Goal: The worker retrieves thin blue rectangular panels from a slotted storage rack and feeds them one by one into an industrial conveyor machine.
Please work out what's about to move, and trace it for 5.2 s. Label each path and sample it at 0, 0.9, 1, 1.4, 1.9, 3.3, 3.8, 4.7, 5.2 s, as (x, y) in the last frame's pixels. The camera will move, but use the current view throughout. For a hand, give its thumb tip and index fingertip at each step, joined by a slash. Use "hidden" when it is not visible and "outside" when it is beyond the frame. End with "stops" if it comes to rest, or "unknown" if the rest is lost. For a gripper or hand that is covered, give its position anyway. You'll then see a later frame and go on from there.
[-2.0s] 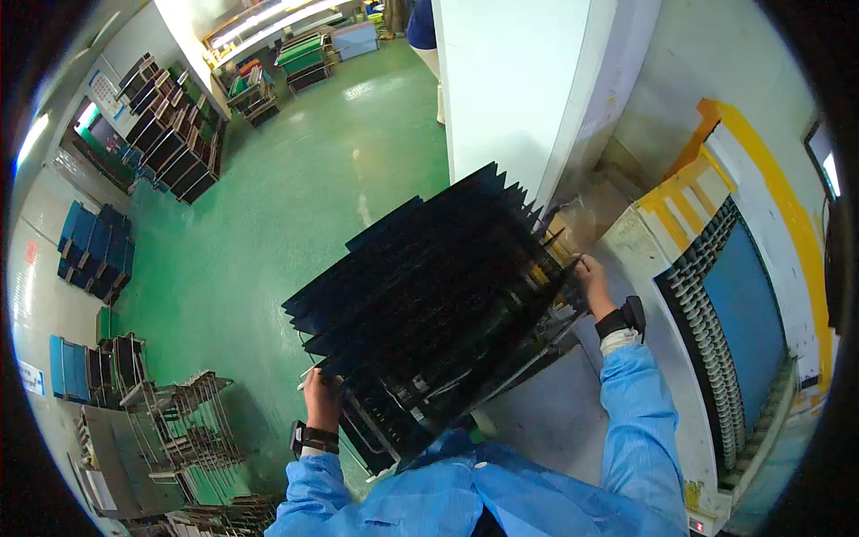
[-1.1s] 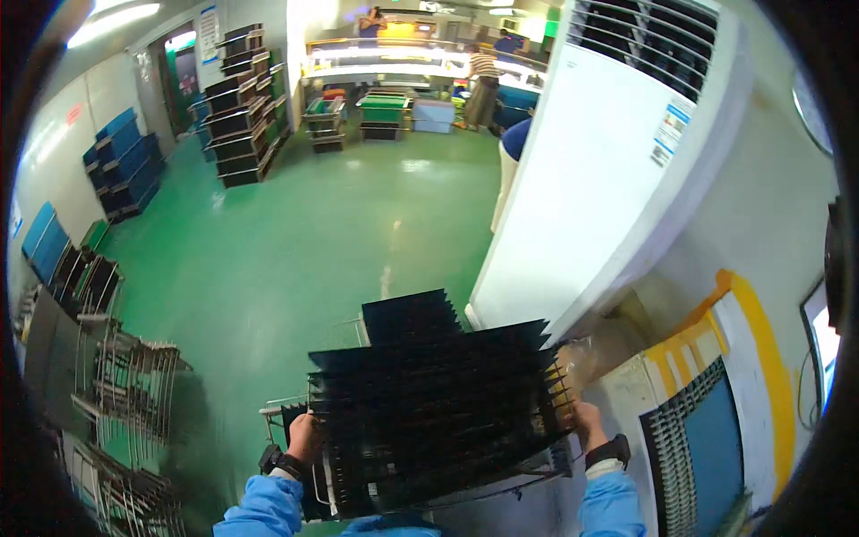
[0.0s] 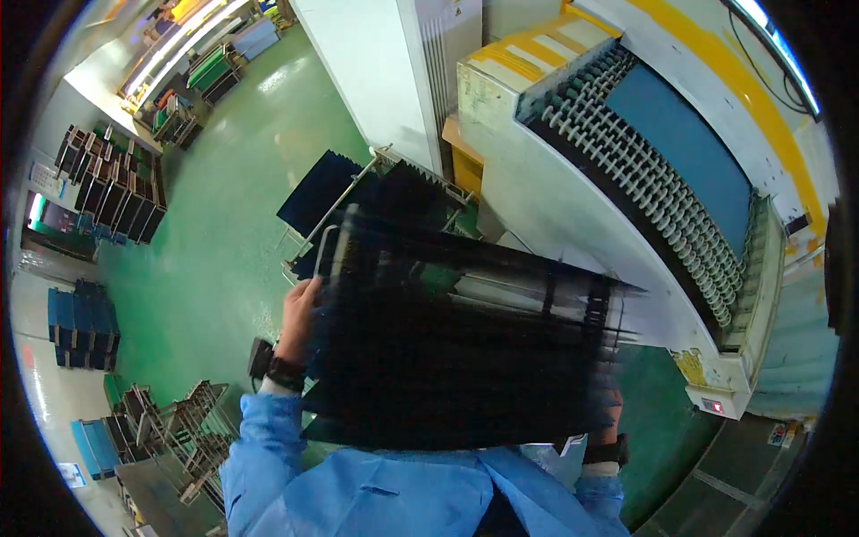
slotted metal rack of dark panels: (463, 336) (534, 331) (525, 337) (524, 350) (540, 324) stops
thin blue rectangular panel: hidden hidden hidden hidden hidden (474, 353) (481, 346) (624, 284) (632, 257)
left hand: (316, 280)/(322, 291) (474, 244)/(473, 247) (467, 243)/(471, 249) (466, 248)/(472, 246) (418, 293)/(422, 295) (418, 310)/(422, 313) (399, 358)/(400, 365) stops
right hand: (593, 390)/(592, 380) (604, 430)/(598, 425) (591, 432)/(592, 424) (596, 433)/(596, 425) (627, 428)/(625, 428) (515, 378)/(516, 368) (514, 373)/(524, 362) (680, 344)/(680, 335) (694, 312)/(685, 303)

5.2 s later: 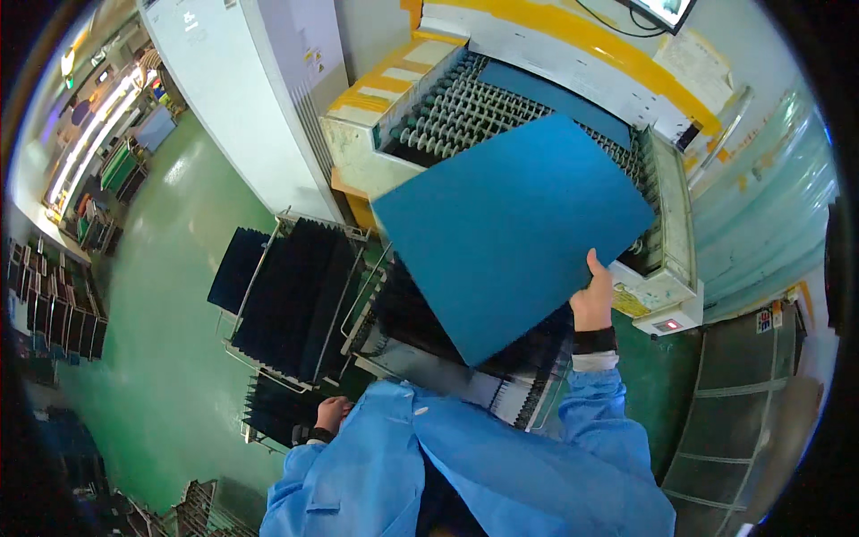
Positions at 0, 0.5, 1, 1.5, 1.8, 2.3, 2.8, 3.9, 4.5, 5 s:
thin blue rectangular panel: (510, 228) (542, 161) (544, 151) (541, 151) (554, 149) (558, 128) stops
left hand: (346, 399)/(348, 400) (343, 400)/(345, 401) (346, 402)/(347, 400) (346, 404)/(347, 403) (346, 404)/(347, 403) (342, 396)/(343, 396) (347, 392)/(348, 391) (371, 407)/(374, 403) (380, 412)/(379, 411) (371, 396)/(372, 397)
right hand: (591, 251)/(580, 247) (563, 213)/(549, 214) (566, 203)/(578, 190) (567, 199)/(577, 186) (568, 206)/(577, 195) (443, 374)/(442, 359) (460, 375)/(462, 372) (459, 362)/(462, 361) (463, 360)/(469, 358) (452, 366)/(448, 344)

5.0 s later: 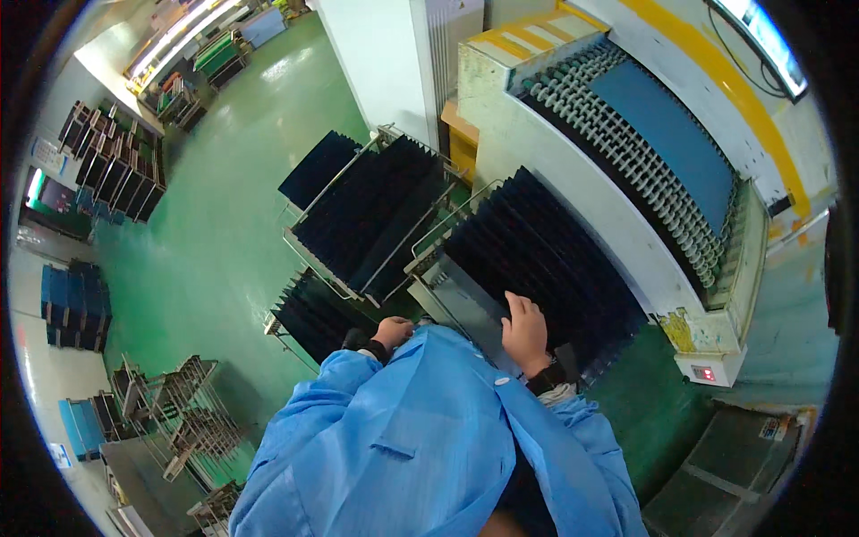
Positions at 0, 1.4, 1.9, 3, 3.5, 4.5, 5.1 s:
thin blue rectangular panel: (486, 295) (485, 296) (497, 294) (611, 202) (616, 197) (655, 167) (641, 138)
left hand: (411, 325)/(411, 327) (388, 310)/(390, 316) (388, 312)/(389, 316) (396, 313)/(397, 318) (387, 310)/(393, 317) (378, 326)/(379, 321) (381, 322)/(381, 323)
right hand: (507, 320)/(512, 297) (518, 324)/(528, 322) (538, 319)/(552, 310) (631, 270)/(622, 265) (612, 255)/(594, 260) (630, 208)/(621, 210) (551, 260)/(540, 265)

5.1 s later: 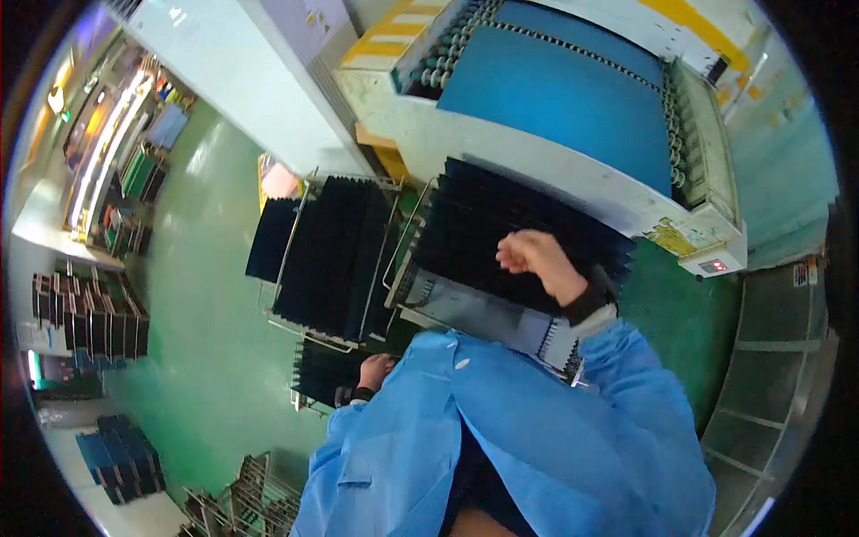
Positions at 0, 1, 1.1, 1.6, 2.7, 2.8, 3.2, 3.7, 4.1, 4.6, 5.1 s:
left hand: (390, 357)/(391, 358) (396, 349)/(401, 351) (395, 349)/(401, 352) (399, 349)/(402, 353) (416, 356)/(413, 360) stops
right hand: (514, 237)/(507, 246) (515, 294)/(522, 288) stops

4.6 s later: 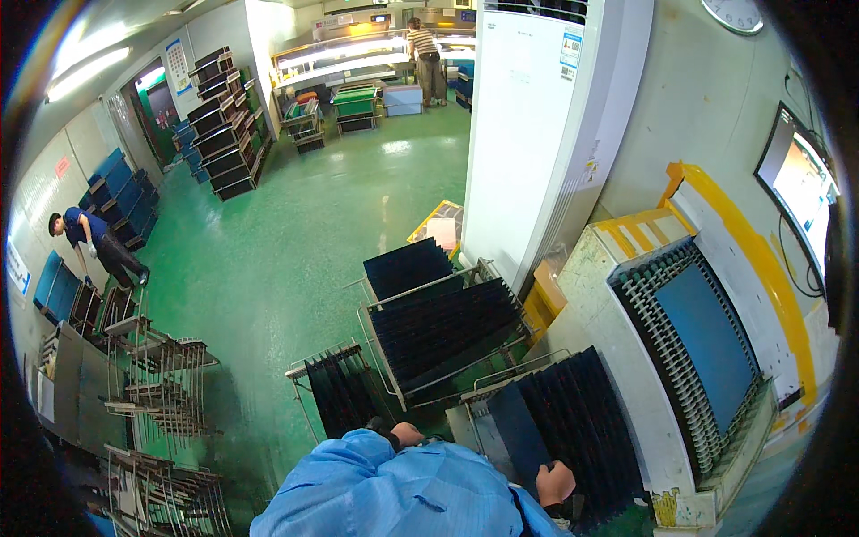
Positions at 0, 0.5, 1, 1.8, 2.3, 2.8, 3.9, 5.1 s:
thin blue rectangular panel: (518, 435) (518, 435) (518, 435) (521, 437) (546, 440) (651, 394) (694, 382) (701, 370)
right hand: (544, 468)/(553, 468) (546, 471)/(555, 471) (546, 468)/(555, 470) (543, 470)/(552, 471) (577, 478)/(591, 472) (654, 465)/(657, 456) (657, 416)/(653, 415) (663, 403)/(656, 401)

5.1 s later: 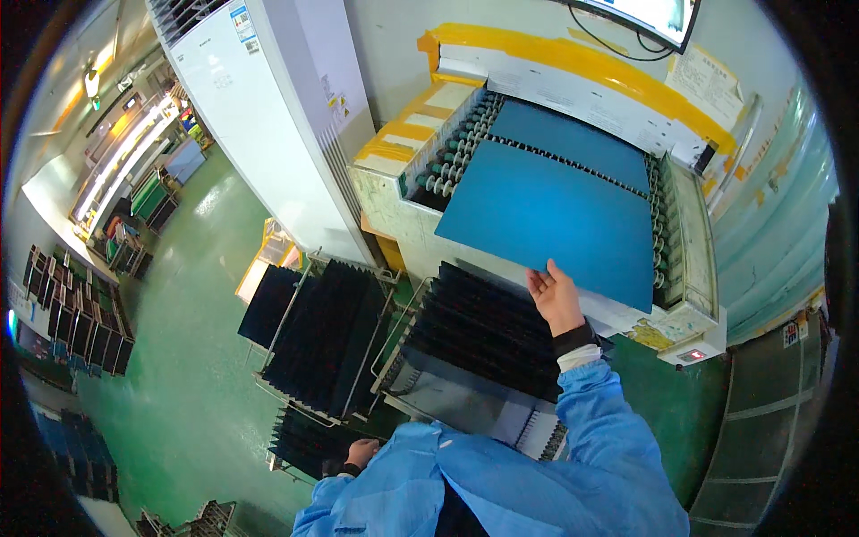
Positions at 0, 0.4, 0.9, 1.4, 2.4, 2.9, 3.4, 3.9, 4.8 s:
thin blue rectangular panel: (553, 222) (524, 228) stops
right hand: (553, 261)/(544, 264) (542, 274)/(530, 280) (483, 388)/(485, 376) (486, 395)/(490, 381) (497, 386)/(505, 378) unknown

